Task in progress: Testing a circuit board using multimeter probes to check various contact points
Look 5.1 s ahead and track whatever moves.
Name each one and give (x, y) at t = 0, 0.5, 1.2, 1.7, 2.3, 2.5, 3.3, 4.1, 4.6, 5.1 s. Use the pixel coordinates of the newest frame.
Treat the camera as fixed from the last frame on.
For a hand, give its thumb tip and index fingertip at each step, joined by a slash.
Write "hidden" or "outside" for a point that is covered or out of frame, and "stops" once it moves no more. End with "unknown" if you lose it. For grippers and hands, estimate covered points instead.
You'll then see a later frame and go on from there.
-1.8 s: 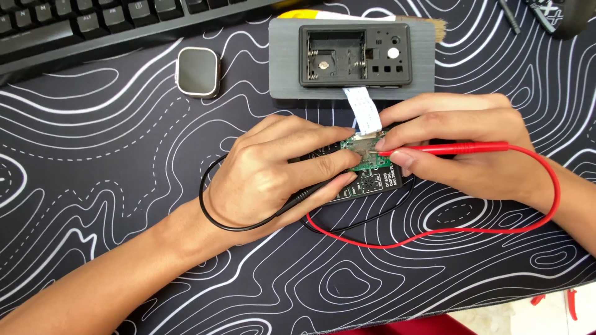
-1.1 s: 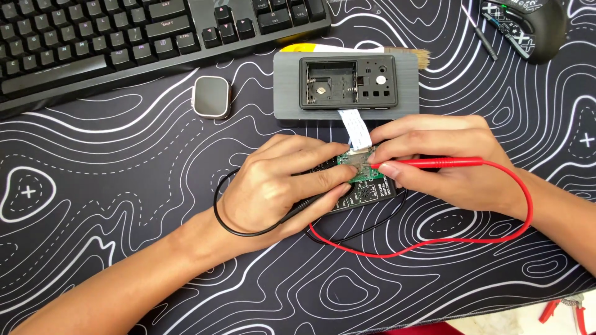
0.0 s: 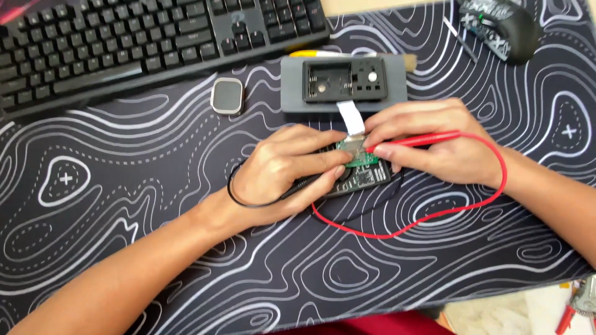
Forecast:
left hand: (339, 171)/(352, 158) (340, 170)/(352, 156) (338, 170)/(352, 156) (338, 167)/(353, 155) (345, 169)/(355, 152) (343, 163)/(355, 149) (344, 162)/(350, 135) (334, 165)/(348, 152) stops

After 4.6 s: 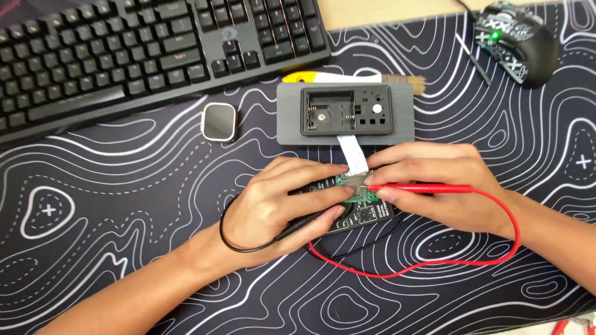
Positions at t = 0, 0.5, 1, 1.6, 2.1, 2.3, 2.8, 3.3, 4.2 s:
right hand: (382, 196)/(369, 184) (376, 196)/(361, 183) (378, 194)/(361, 184) (378, 190)/(361, 183) (391, 188)/(374, 181) (392, 189)/(377, 175) (387, 191)/(377, 182) (389, 187)/(378, 179) (377, 196)/(364, 180)

